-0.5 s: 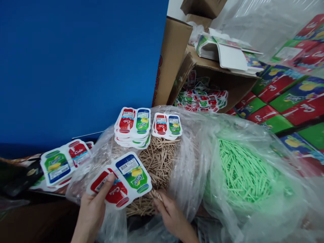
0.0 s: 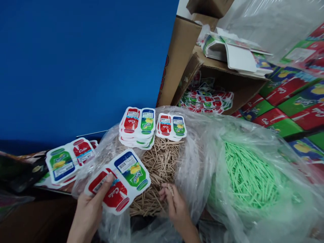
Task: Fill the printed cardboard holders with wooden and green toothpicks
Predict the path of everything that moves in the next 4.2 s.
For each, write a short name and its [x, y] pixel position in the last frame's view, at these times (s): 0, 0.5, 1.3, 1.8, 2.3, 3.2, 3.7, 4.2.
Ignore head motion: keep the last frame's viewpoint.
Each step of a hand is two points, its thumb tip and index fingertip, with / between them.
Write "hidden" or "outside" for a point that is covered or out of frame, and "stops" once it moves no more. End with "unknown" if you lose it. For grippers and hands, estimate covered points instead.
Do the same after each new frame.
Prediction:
printed Cola and Sprite holder: [118, 182] [137, 185] [140, 187] [148, 199] [153, 203] [156, 216] [157, 214] [154, 195]
bunch of wooden toothpicks: [170, 189] [175, 193] [177, 193] [181, 193] [182, 191] [166, 182] [171, 185] hidden
left hand: [113, 173]/[113, 169] [135, 177]/[134, 187] [141, 182]/[137, 191] [149, 182]/[150, 184] [151, 183]/[146, 197] [159, 202]/[155, 208] [156, 196]/[152, 205] [151, 188]/[150, 205]
right hand: [167, 192]/[160, 187] [172, 194]/[165, 188] [173, 193]/[166, 188] [177, 193]/[170, 188] [178, 192]/[172, 188] [163, 172]/[158, 176] [163, 182]/[157, 185] [162, 203]/[157, 178]

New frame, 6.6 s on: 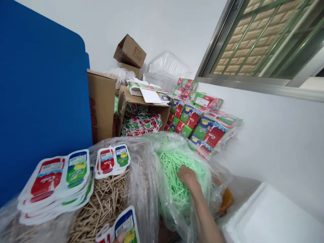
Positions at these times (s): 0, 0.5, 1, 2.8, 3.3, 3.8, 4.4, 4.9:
bunch of green toothpicks: hidden [189, 171] [131, 221] [186, 173] [167, 190] [136, 220] [139, 223] [140, 223]

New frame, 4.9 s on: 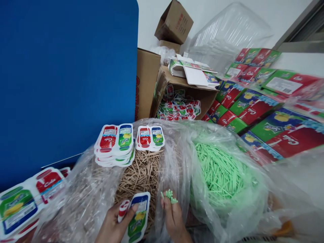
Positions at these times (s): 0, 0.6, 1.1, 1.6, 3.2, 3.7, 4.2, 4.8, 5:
printed Cola and Sprite holder: [134, 216] [132, 214] [139, 203] [146, 207] [146, 211] [147, 219] [137, 223] [132, 217] [133, 215]
bunch of green toothpicks: [170, 196] [170, 196] [169, 197] [161, 204] [157, 210] [156, 214] hidden hidden hidden
left hand: [140, 204]/[134, 218] [136, 202]/[131, 214] [142, 203]/[135, 212] [147, 208]/[144, 212] [146, 212]/[143, 217] [145, 220]/[149, 220] [142, 212]/[136, 218] [135, 202]/[131, 206] [133, 202]/[129, 208]
right hand: [166, 199]/[159, 192] [167, 198]/[159, 196] [166, 203]/[160, 194] [164, 212]/[158, 212] [165, 217]/[156, 208] [166, 222]/[153, 197] [149, 211]/[142, 190] [152, 199]/[144, 196] [153, 202]/[146, 199]

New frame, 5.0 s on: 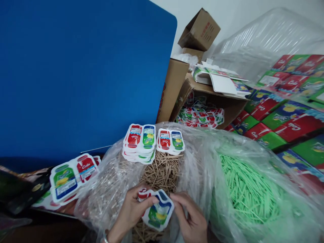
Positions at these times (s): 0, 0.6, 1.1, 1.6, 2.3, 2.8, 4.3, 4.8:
printed Cola and Sprite holder: [157, 208] [159, 193] [161, 186] [150, 194] [147, 191] [143, 192] [141, 152] [139, 139]
left hand: [157, 196]/[152, 201] [157, 190]/[155, 178] [154, 177]/[156, 178] [143, 185]/[143, 189] [140, 187]/[144, 179] [138, 188]/[139, 191] [137, 144]/[136, 147] [138, 132]/[129, 123]
right hand: [176, 200]/[171, 196] [171, 193]/[174, 195] [170, 182]/[169, 173] [156, 188]/[154, 184] [154, 190]/[153, 185] [153, 191]/[149, 184] [152, 150]/[150, 148] [149, 134]/[153, 128]

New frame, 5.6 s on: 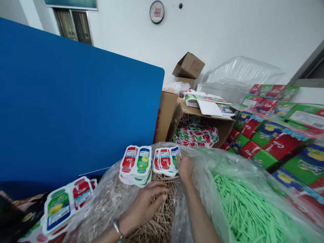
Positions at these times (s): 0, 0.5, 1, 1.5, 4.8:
printed Cola and Sprite holder: [170, 159] [182, 164] outside outside [150, 242]
left hand: [165, 194]/[171, 191] [159, 192]/[160, 181] [134, 225]/[132, 232] outside [143, 223]/[150, 227]
right hand: [177, 156]/[178, 157] [195, 166]/[189, 167] outside outside unknown

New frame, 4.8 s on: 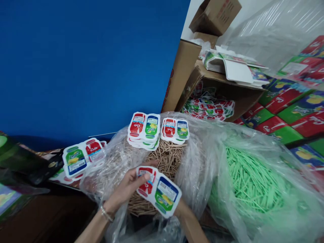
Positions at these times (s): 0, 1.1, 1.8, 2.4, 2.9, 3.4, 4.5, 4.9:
printed Cola and Sprite holder: [158, 191] [162, 232] [157, 218] [149, 226] [147, 211] [148, 210] [151, 208] [151, 205]
bunch of wooden toothpicks: hidden [161, 183] [157, 189] [160, 188] [169, 186] [172, 186] [177, 185] [177, 184]
left hand: [152, 178]/[158, 180] [158, 225]/[161, 229] [144, 204]/[154, 206] [148, 217]/[150, 223] [141, 199]/[139, 208] [145, 201]/[142, 209] [148, 198]/[146, 207] [150, 196]/[148, 205]

